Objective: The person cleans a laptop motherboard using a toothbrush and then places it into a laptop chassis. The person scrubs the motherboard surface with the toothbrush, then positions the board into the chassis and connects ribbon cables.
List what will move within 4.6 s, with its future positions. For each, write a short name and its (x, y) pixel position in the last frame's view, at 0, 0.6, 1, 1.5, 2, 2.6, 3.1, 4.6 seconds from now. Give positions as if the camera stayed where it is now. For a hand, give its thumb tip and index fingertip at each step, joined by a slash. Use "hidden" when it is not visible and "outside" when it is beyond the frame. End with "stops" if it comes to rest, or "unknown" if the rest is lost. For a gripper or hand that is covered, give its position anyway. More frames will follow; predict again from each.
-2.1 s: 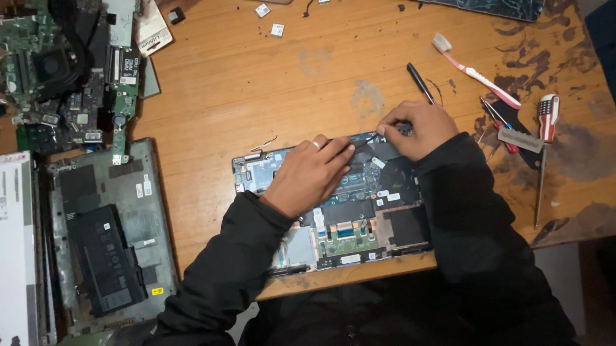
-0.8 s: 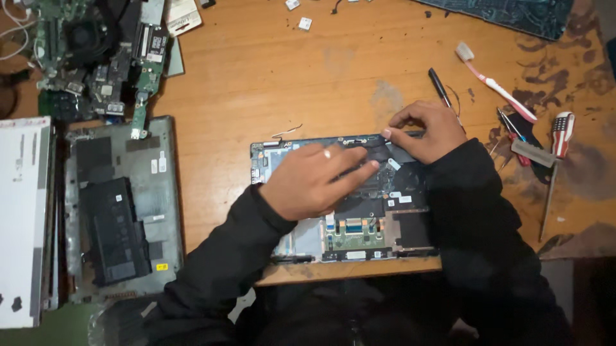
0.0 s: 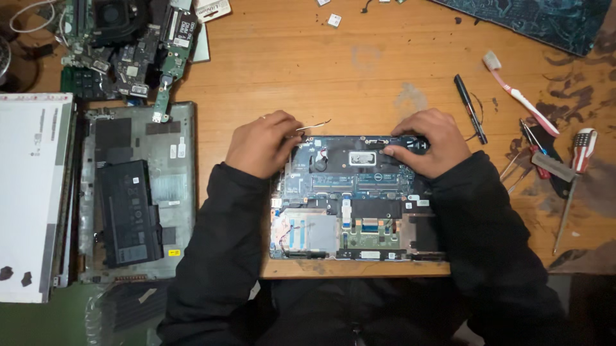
thin white antenna cable: (312, 126) (313, 131) (299, 137) (301, 141) (306, 160) (317, 167) (310, 157) (310, 157)
left hand: (298, 139)/(300, 128) (295, 131)/(298, 129) (296, 133)/(296, 131) (298, 137)/(300, 135) (299, 155)/(305, 150) (291, 174)/(300, 147) (280, 236)/(277, 225) (262, 230)/(264, 225)
right hand: (387, 153)/(398, 135) (388, 152)/(396, 136) (389, 149)/(396, 135) (388, 148)/(397, 135) (389, 149)/(397, 136) (388, 148)/(397, 135) (385, 147)/(393, 132) (287, 208)/(286, 202)

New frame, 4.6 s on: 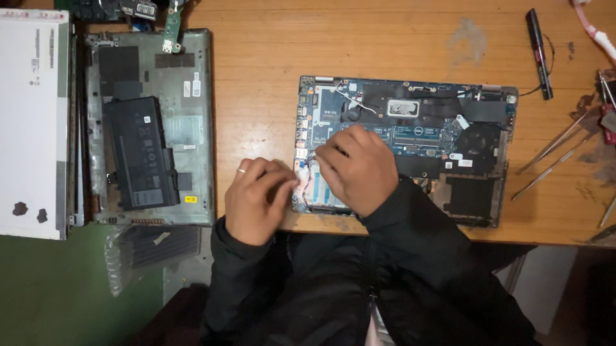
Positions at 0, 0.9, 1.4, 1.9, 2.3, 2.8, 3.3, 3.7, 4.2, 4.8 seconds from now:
red and black speaker wire: (306, 183) (307, 181) (311, 185) (308, 179) (307, 176) (307, 172) (310, 167) stops
left hand: (289, 182)/(292, 177) (301, 190)/(299, 185) (302, 189)/(301, 182) (306, 186)/(301, 181) (305, 185)/(302, 181) (306, 181)/(300, 180) (312, 177)/(305, 159) (313, 177)/(308, 163) (311, 177)/(307, 158) (312, 176)/(306, 159)
right hand: (319, 160)/(319, 153) (318, 173)/(321, 166) (336, 173)/(344, 172) (324, 173)/(330, 169) (318, 174)/(321, 167) (320, 168)/(321, 163) (320, 168)/(321, 162) (316, 165)/(317, 160) (316, 159)/(321, 154) (315, 159)/(315, 153)

